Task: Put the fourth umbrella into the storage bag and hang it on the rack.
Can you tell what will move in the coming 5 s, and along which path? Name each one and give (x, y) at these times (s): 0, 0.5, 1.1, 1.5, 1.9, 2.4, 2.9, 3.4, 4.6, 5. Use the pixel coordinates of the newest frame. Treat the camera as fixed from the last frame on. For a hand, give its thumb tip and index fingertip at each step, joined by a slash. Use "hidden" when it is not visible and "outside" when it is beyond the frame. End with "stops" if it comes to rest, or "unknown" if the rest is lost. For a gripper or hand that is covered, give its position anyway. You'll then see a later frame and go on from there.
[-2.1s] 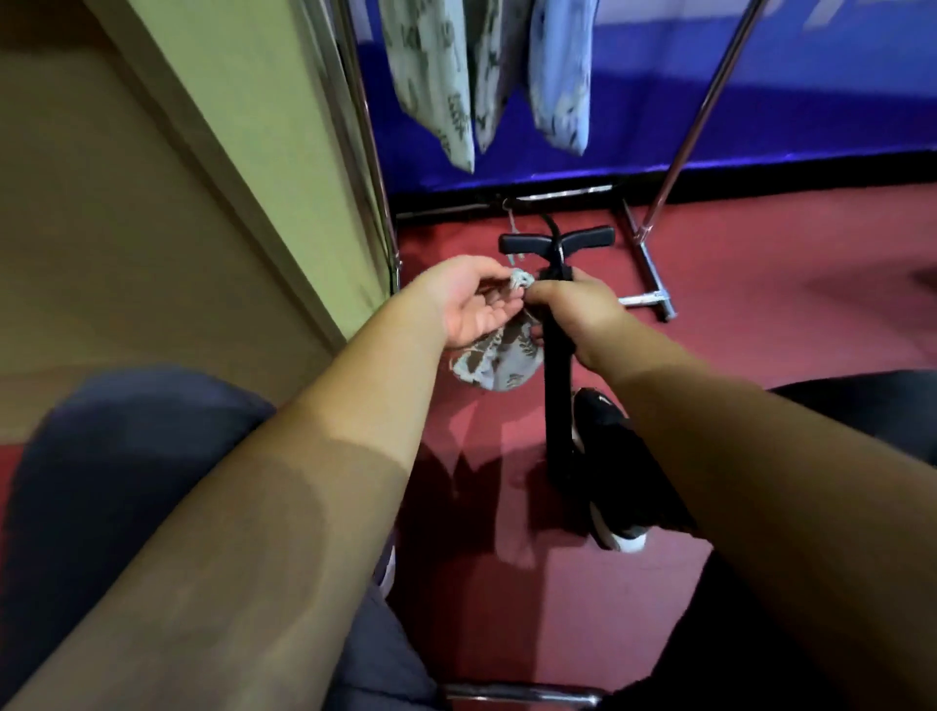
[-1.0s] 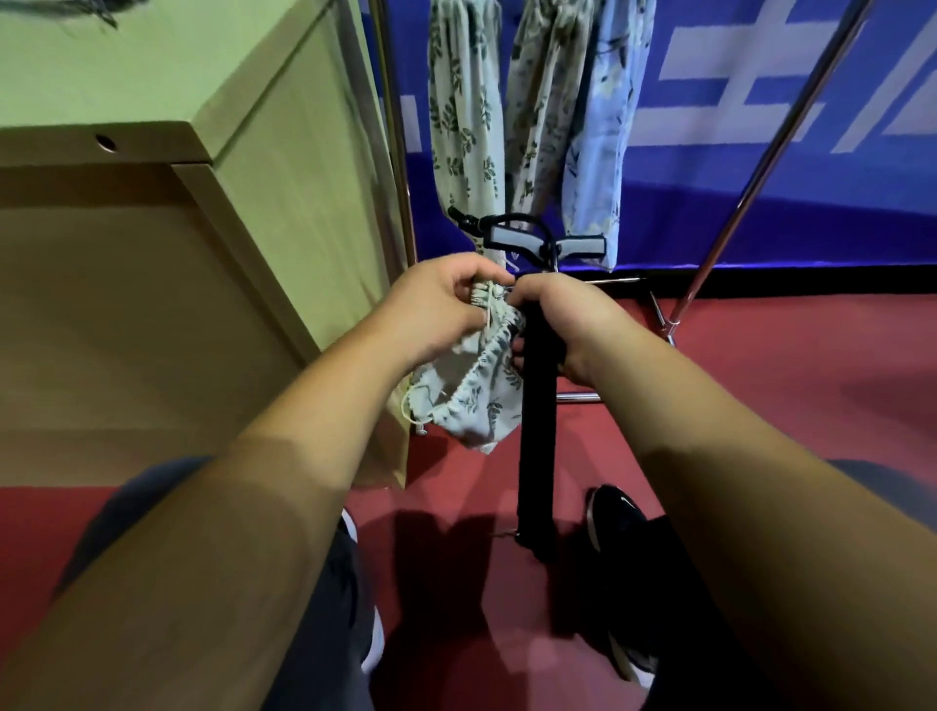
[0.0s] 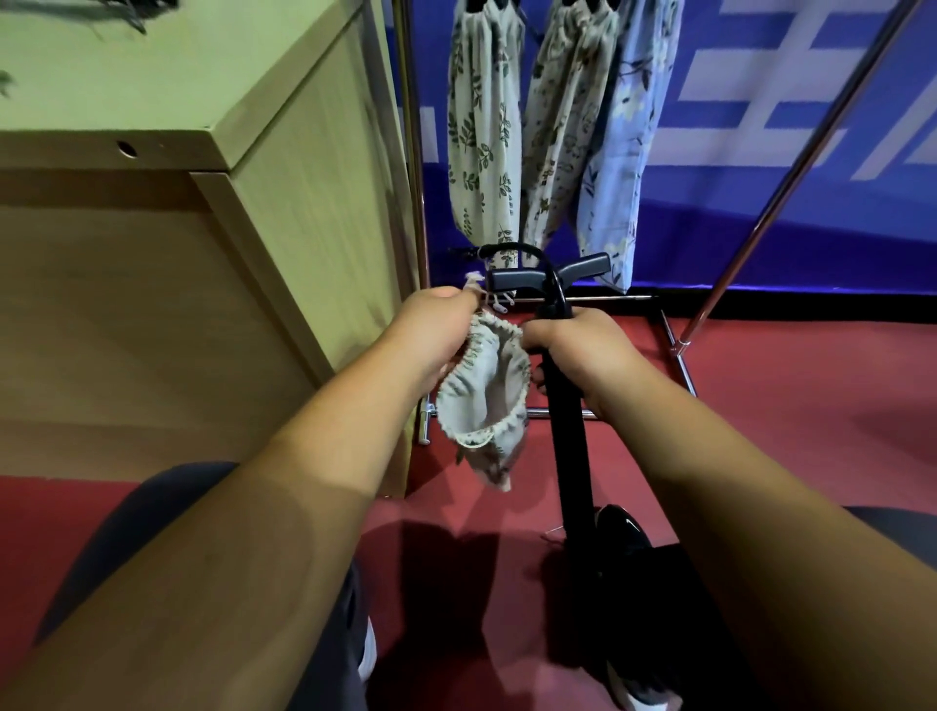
black hand air pump: (568, 418) (594, 429) (590, 415) (573, 428) (598, 430) (602, 436) (623, 448) (639, 449) (533, 387) (551, 413)
white leaf-print drawstring bag: (486, 396) (520, 416) (492, 398) (507, 396) (481, 386) (482, 388) (461, 382) (481, 385) (499, 407) (476, 341)
left hand: (472, 296)/(480, 317) (525, 367)/(522, 359) (512, 329)/(501, 341) (485, 324)/(498, 339) (472, 330)/(473, 327) (464, 322)/(472, 317) (462, 316)/(459, 323) (477, 309)/(471, 327) (538, 347)/(507, 347) (451, 321)/(460, 305)
right hand: (524, 346)/(522, 338) (553, 350)/(557, 348) (559, 291)/(572, 312) (536, 297)/(527, 322) (525, 315)/(530, 352) (536, 347)/(540, 360) (545, 377)/(559, 373) (553, 380)/(561, 385) (525, 412)/(539, 374) (518, 425)/(537, 422)

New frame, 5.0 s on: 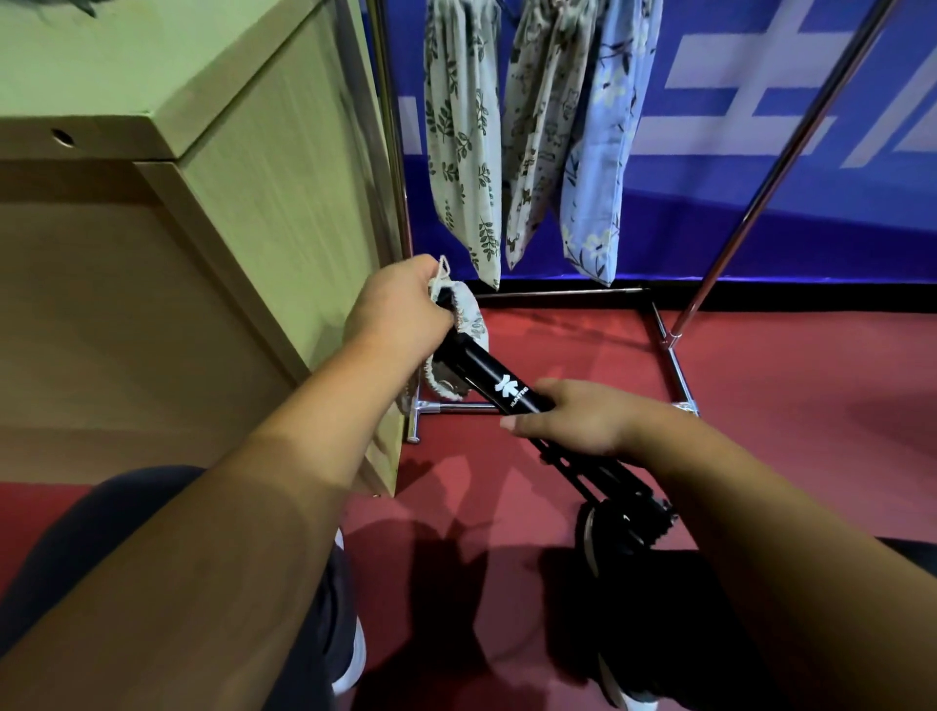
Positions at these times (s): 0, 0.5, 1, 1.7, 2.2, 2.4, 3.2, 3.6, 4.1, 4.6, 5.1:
black hand air pump: (534, 410) (509, 416) (486, 453) (478, 326) (462, 323) (450, 343) (430, 345) (435, 349) (440, 385) (450, 390) (462, 395)
white leaf-print drawstring bag: (457, 337) (494, 358) (465, 317) (429, 445) (439, 439) (447, 439) (468, 432) (474, 418) (483, 438) (491, 450) (478, 438)
left hand: (430, 317)/(439, 301) (486, 325)/(483, 334) (511, 367)/(494, 376) (457, 380)/(476, 348) (474, 364)/(480, 342) (458, 382)/(456, 359) (430, 384)/(412, 361) (403, 306)/(411, 325) (460, 358)/(470, 346) (478, 395)/(466, 396) (475, 318)/(477, 335)
right hand: (500, 423)/(521, 420) (512, 439)/(522, 441) (459, 430)/(449, 420) (487, 363)/(466, 367) (477, 406)/(528, 394) (503, 349)/(502, 377) (492, 357)/(497, 363) (528, 384)/(516, 387) (493, 376)/(486, 364) (493, 370)/(488, 356) (505, 383)/(478, 372)

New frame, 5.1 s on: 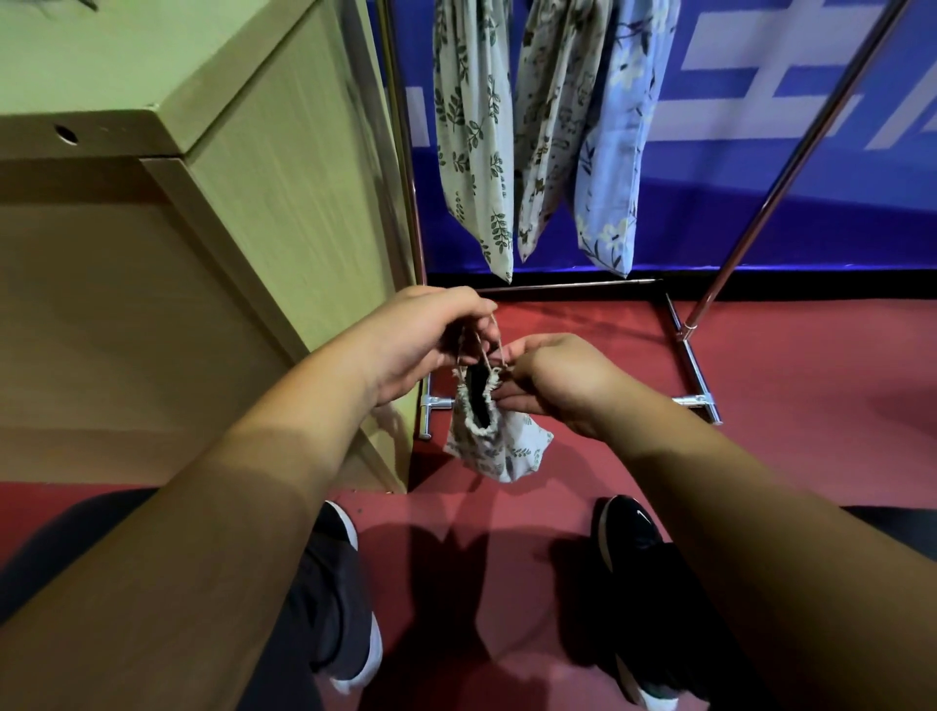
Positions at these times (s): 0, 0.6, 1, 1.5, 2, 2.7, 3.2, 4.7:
black hand air pump: (477, 393) (476, 384) (489, 373) (471, 349) (482, 365) (493, 351) (498, 366) (541, 397)
white leaf-print drawstring bag: (495, 437) (490, 440) (484, 422) (475, 415) (498, 437) (522, 446) (507, 428) (515, 451)
left hand: (491, 314)/(493, 332) (481, 330)/(495, 308) (471, 277)/(468, 275) (397, 199)/(394, 293) (405, 210)/(436, 286) (466, 222)/(406, 291) (468, 213)/(448, 292) (550, 296)/(570, 267)
right hand: (520, 380)/(493, 369) (481, 325)/(488, 354) (504, 286)/(497, 337) (566, 279)/(587, 305) (586, 270)/(593, 309) (577, 258)/(602, 291) (573, 247)/(596, 298) (553, 293)/(557, 289)

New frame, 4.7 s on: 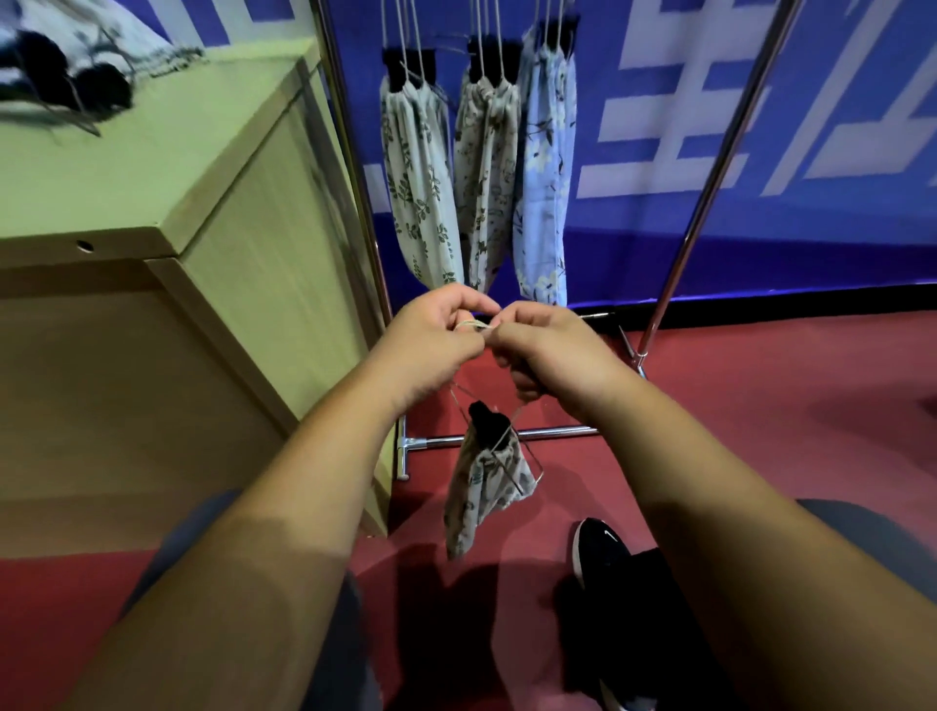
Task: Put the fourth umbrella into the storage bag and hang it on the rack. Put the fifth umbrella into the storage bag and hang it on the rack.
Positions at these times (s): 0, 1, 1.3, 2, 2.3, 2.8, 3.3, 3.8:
black hand air pump: (489, 427) (646, 194) (689, 104) (626, 22) (627, 41) (611, 64) stops
white leaf-print drawstring bag: (483, 481) (614, 360) (676, 271) (609, 147) (605, 170) (589, 190) stops
left hand: (485, 341)/(500, 316) outside outside outside outside outside outside outside
right hand: (488, 338)/(492, 335) outside outside outside outside outside outside outside

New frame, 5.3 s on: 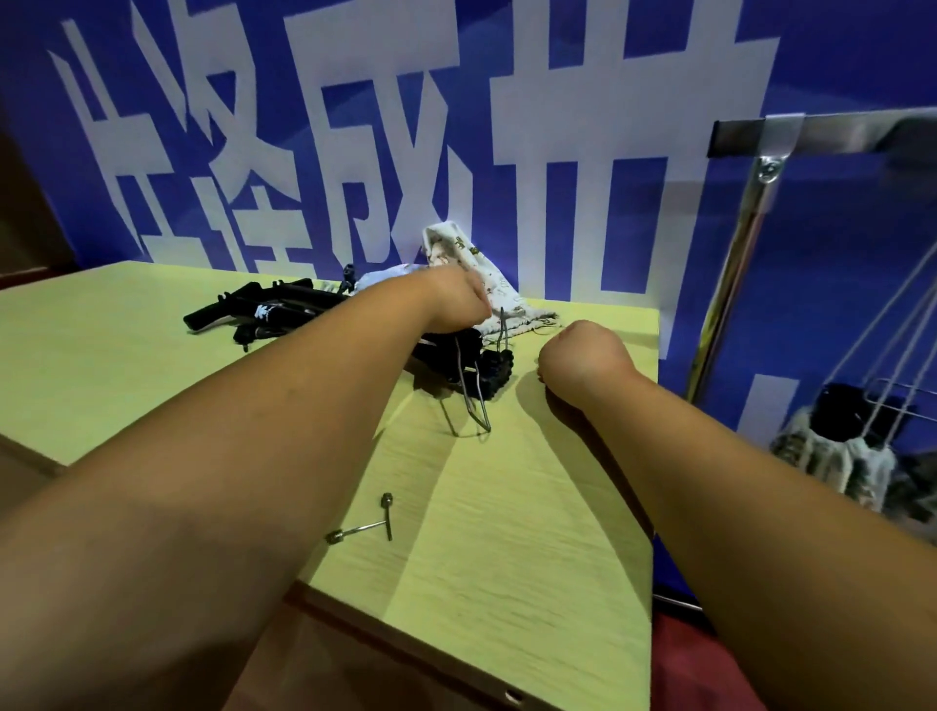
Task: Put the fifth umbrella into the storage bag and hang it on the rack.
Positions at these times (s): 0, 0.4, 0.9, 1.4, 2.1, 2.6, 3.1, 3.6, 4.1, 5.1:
white animal-print drawstring bag: (483, 279) (477, 279) (498, 284) (528, 311) (584, 307) (677, 292) (835, 456) outside outside outside
left hand: (481, 313)/(487, 317) (483, 321)/(472, 330) (503, 219)/(504, 193) (587, 215)/(623, 174) (552, 275)/(588, 257) (602, 209)/(652, 174) (558, 14)/(584, 113) outside (122, 674)/(153, 677) (261, 602)/(259, 606)
right hand: (562, 350)/(553, 359) (562, 352)/(558, 357) (541, 307)/(592, 318) (551, 345)/(591, 302) (704, 267)/(672, 271) (883, 107)/(840, 165) unknown

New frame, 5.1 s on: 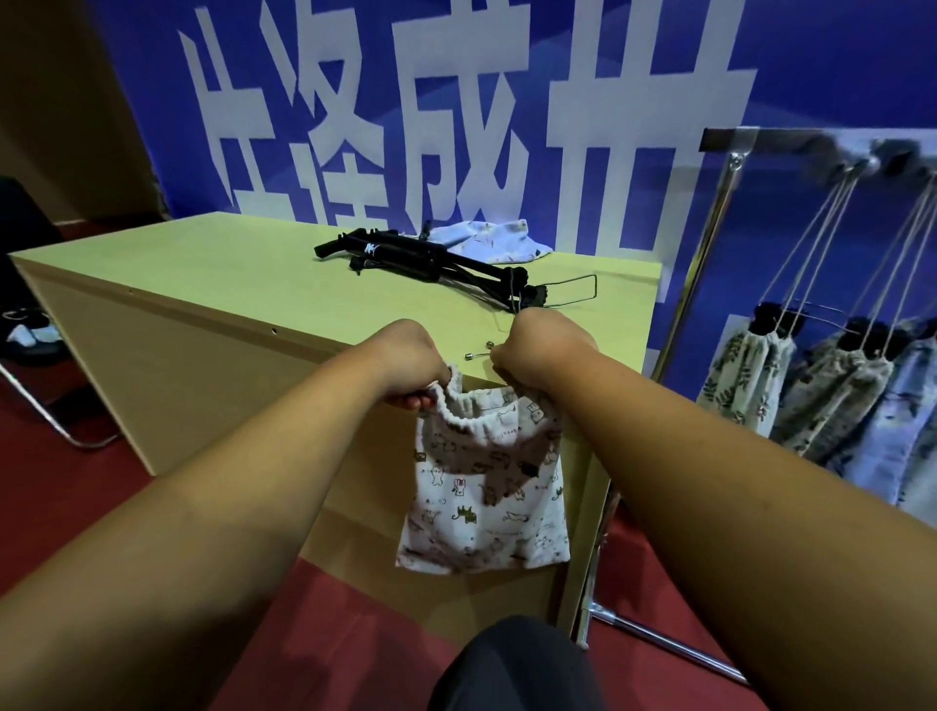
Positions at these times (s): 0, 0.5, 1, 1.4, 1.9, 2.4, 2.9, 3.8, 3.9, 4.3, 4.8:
white animal-print drawstring bag: (485, 476) (503, 483) (708, 591) (841, 670) (734, 684) (702, 672) (699, 681) outside outside outside hidden
small metal inflation needle: (490, 347) (502, 348) (638, 414) hidden hidden hidden hidden hidden hidden hidden hidden
left hand: (434, 381)/(431, 384) (463, 368)/(450, 376) (601, 374)/(581, 382) (702, 437)/(668, 433) (656, 570)/(656, 570) (631, 611)/(634, 617) (661, 618)/(640, 615) (716, 515)/(703, 531) (698, 465)/(688, 484) (518, 313)/(531, 335) (440, 302)/(451, 311)
right hand: (503, 348)/(524, 363) (523, 359)/(529, 377) (661, 423)/(674, 432) (793, 434)/(800, 461) (792, 642)/(770, 614) (747, 652)/(743, 639) (745, 634)/(733, 627) (736, 443)/(724, 476) (724, 407)/(709, 436) (606, 332)/(593, 361) (513, 281)/(517, 275)

